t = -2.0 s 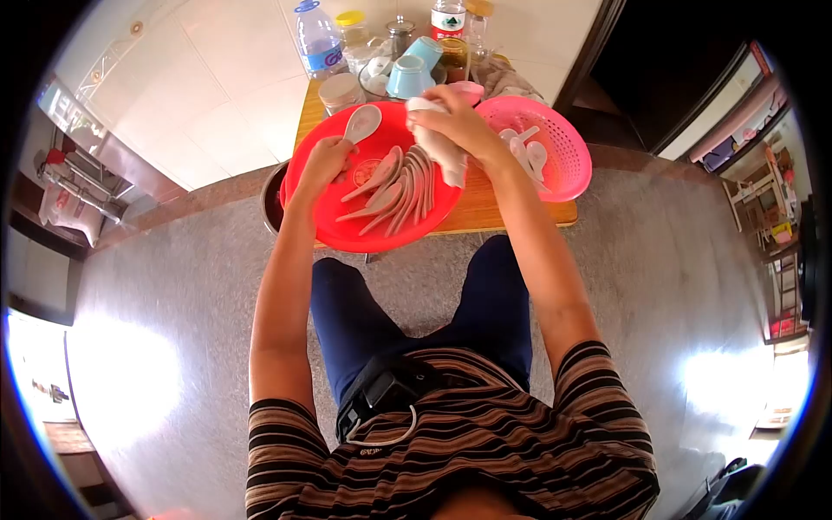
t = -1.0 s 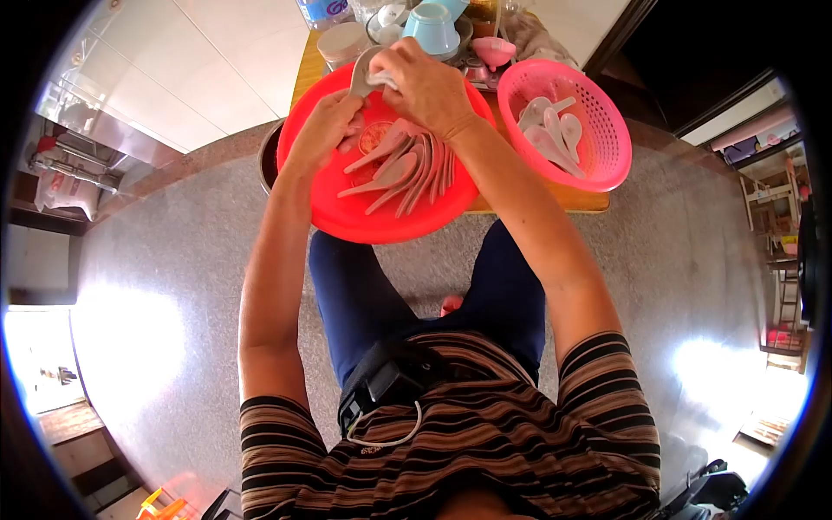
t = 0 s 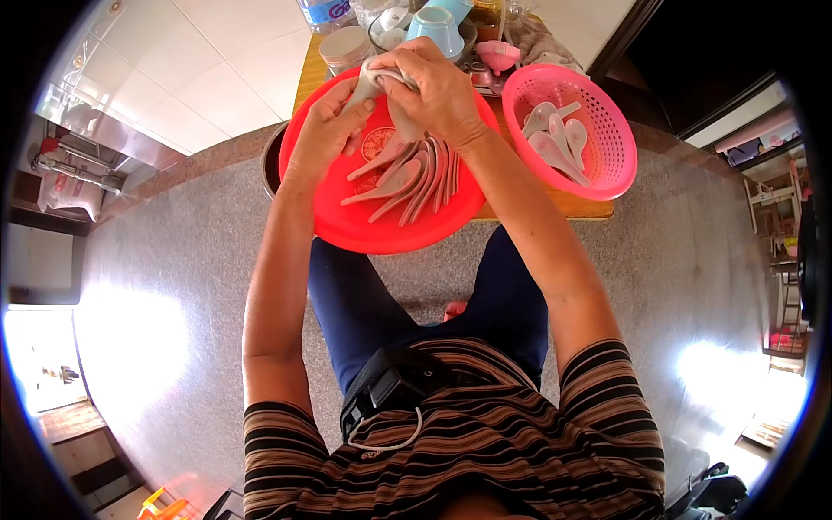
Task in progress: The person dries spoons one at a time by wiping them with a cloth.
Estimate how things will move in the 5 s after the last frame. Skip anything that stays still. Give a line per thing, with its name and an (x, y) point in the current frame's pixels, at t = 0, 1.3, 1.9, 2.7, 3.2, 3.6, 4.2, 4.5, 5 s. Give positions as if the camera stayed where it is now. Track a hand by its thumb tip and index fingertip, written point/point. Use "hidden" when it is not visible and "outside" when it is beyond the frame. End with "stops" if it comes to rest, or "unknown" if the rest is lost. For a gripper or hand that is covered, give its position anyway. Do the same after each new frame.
white wiping cloth: (399, 101) (403, 93) (406, 85) (403, 99) (414, 84) (413, 92) (386, 127) (391, 94) (394, 89)
white ceramic soup spoon: (364, 91) (372, 90) (372, 91) (365, 92) (382, 74) (373, 81) (366, 79) (368, 87) (367, 91)
left hand: (369, 97)/(372, 85) (363, 92)/(375, 95) (366, 99)/(379, 97) (349, 81)/(365, 100) (375, 95)/(376, 79) (371, 104)/(376, 100) (342, 81)/(370, 106) (363, 94)/(373, 108) (370, 106)/(373, 112)
right hand: (383, 79)/(380, 67) (393, 72)/(392, 58) (405, 71)/(399, 54) (394, 78)/(391, 57) (401, 61)/(410, 45) (394, 72)/(405, 50) (363, 122)/(362, 108) (382, 97)/(386, 83) (387, 90)/(391, 74)

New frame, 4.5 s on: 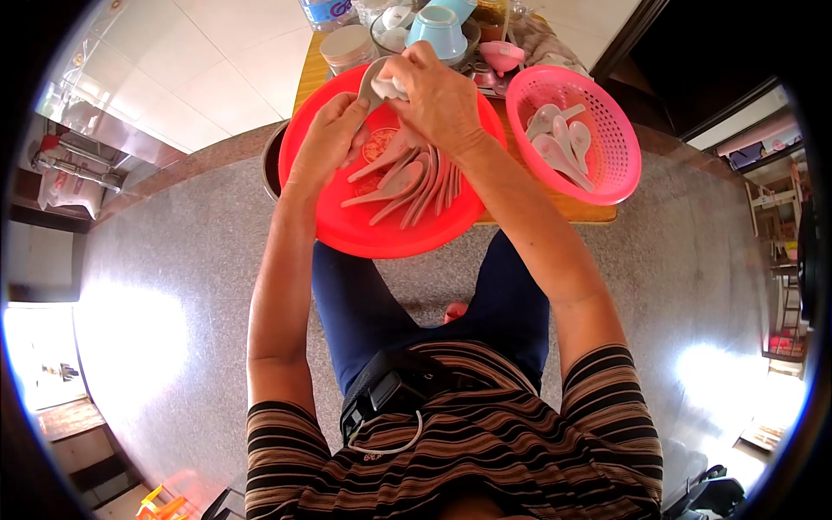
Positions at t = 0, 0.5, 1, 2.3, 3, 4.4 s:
white wiping cloth: (393, 95) (396, 90) (400, 83) (397, 96) (388, 107) (418, 82)
left hand: (364, 95)/(374, 109) (371, 107)/(374, 113) (343, 87)/(360, 109) (350, 89)/(369, 85) (355, 96)/(369, 95) (375, 110)/(363, 107)
right hand: (384, 98)/(388, 84) (388, 91)/(393, 75) (395, 79)/(402, 65) (387, 87)/(382, 65) (374, 101)/(367, 79) (407, 63)/(413, 54)

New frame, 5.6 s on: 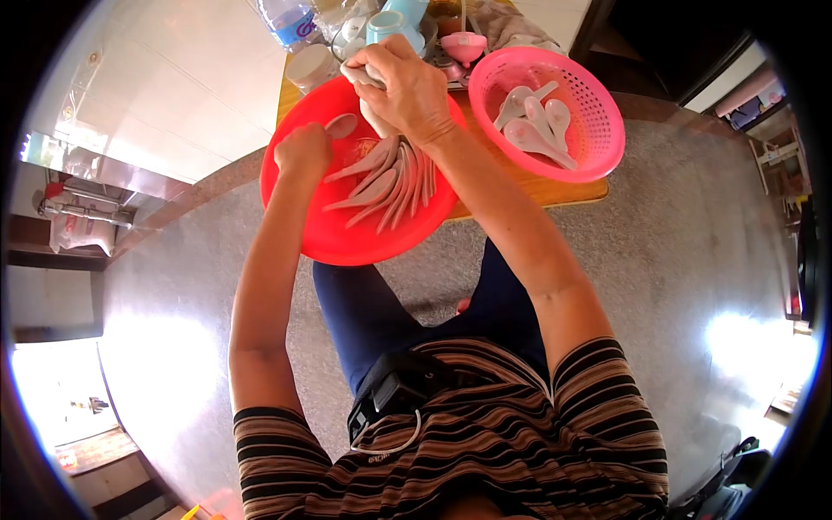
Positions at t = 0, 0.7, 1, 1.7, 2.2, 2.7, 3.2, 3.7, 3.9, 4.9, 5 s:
white wiping cloth: (370, 94) (362, 97) (352, 116) (357, 93) (365, 94) (360, 107) (365, 98) (367, 97) (355, 112) stops
white ceramic soup spoon: (337, 129) (340, 96) (335, 94) (342, 100) (324, 92) (334, 93) (336, 95) (333, 90) (327, 95) stops
left hand: (337, 146)/(321, 141) (334, 112)/(343, 122) (335, 114)/(343, 118) (337, 114)/(345, 122) (311, 93)/(323, 101) (338, 106)/(343, 93) (334, 109)/(337, 96) (322, 108)/(332, 99) stops
right hand: (350, 78)/(356, 69) (349, 86)/(349, 75) (341, 114)/(342, 105) (352, 89)/(351, 82) (354, 76)/(358, 67) (351, 85)/(344, 71) (356, 73)/(356, 61) (358, 75)/(360, 57) (340, 95)/(334, 78) (341, 91)/(340, 75) (334, 102)/(330, 86)

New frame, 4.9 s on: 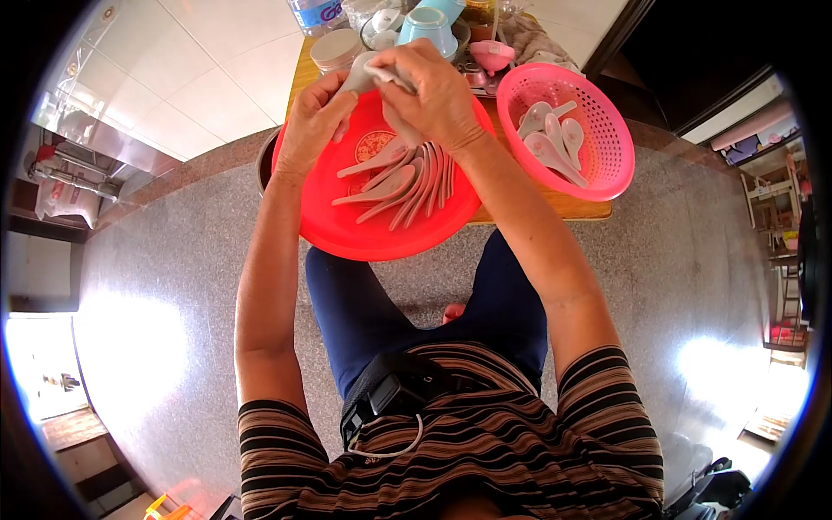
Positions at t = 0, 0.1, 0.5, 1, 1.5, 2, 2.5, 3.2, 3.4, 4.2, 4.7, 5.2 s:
white wiping cloth: (394, 100) (389, 101) (400, 98) (403, 95) (393, 132) (378, 108) (388, 93) (405, 88) (391, 74) (389, 85) (385, 86) (382, 88)
white ceramic soup spoon: (356, 79) (353, 79) (362, 84) (366, 78) (339, 67) (550, 133) (556, 139) stops
white ceramic soup spoon with flower print: (381, 157) (381, 157) (381, 157) (381, 157) (381, 157) hidden hidden (374, 146) (366, 137) (349, 78) (354, 84) (348, 81)
left hand: (356, 92)/(367, 81) (355, 94)/(366, 83) (360, 96)/(370, 80) (358, 82)/(365, 88) (346, 78)/(338, 72) (553, 140)/(556, 130) (568, 143)/(562, 127) (373, 161)/(359, 157) (349, 143)/(343, 137) (349, 92)/(355, 110) (352, 96)/(364, 110) (348, 93)/(355, 102)
right hand: (382, 77)/(382, 61) (373, 87)/(371, 70) (387, 74)/(386, 57) (395, 68)/(400, 55) (367, 109)/(374, 97) (374, 111)/(378, 99) (376, 84)/(383, 79) (397, 55)/(406, 46) (374, 45)/(383, 31) (373, 61)/(376, 55) (370, 72)/(371, 61) (367, 71)/(372, 62)

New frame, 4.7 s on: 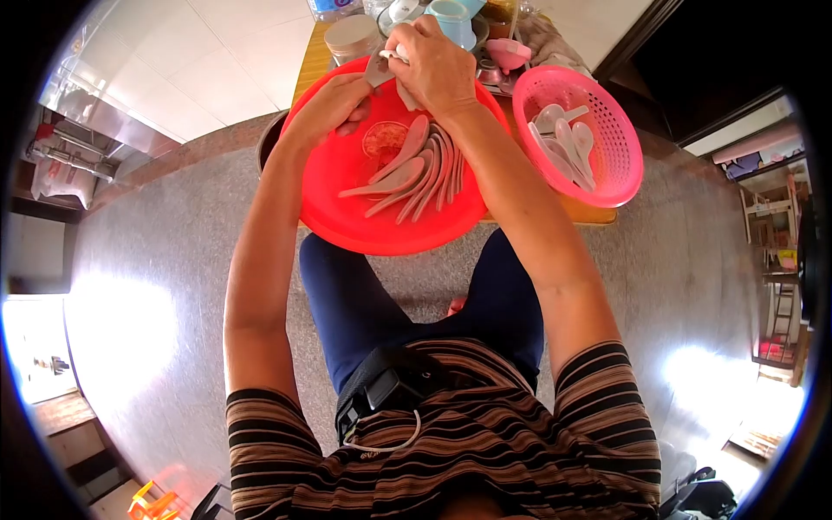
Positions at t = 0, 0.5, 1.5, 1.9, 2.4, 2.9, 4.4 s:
white wiping cloth: (403, 77) (399, 78) (402, 66) (392, 77) (400, 75) (406, 64) (437, 69)
white ceramic soup spoon with flower print: (376, 71) (370, 68) (356, 66) (351, 65) (356, 56) (364, 56) (379, 36)
left hand: (368, 84)/(379, 99) (364, 81)/(370, 91) (372, 70)/(371, 68) (373, 72)/(370, 66) (367, 69)/(368, 62) (372, 72)/(372, 66) (360, 52)/(370, 62)
right hand: (388, 61)/(390, 49) (386, 59)/(392, 51) (393, 42)/(393, 36) (374, 52)/(375, 37) (391, 46)/(396, 37) (399, 40)/(402, 31) (417, 19)/(406, 32)

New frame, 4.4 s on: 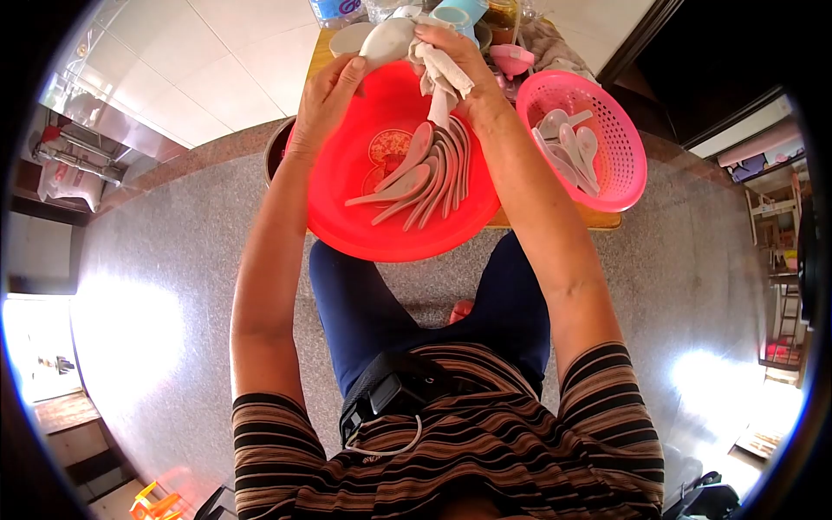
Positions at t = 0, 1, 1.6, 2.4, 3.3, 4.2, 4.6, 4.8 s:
white wiping cloth: (439, 77) (411, 76) (435, 61) (428, 67) (410, 79) (409, 80) (396, 103) (395, 102)
white ceramic soup spoon with flower print: (381, 45) (356, 76) (349, 64) (375, 84) (369, 76) (365, 77) (343, 81) (345, 82)
left hand: (363, 60)/(374, 70) (336, 59)/(365, 58) (318, 56)/(351, 50) (354, 65)/(388, 84) (390, 85)/(384, 76) (373, 77)/(374, 68) (330, 55)/(344, 55) (321, 50)/(340, 51)
right hand: (419, 27)/(409, 40) (396, 49)/(406, 39) (430, 25)/(446, 15) (422, 32)/(423, 22) (389, 53)/(393, 42) (387, 58)/(391, 48) (370, 81)/(371, 68) (367, 83)/(366, 70)

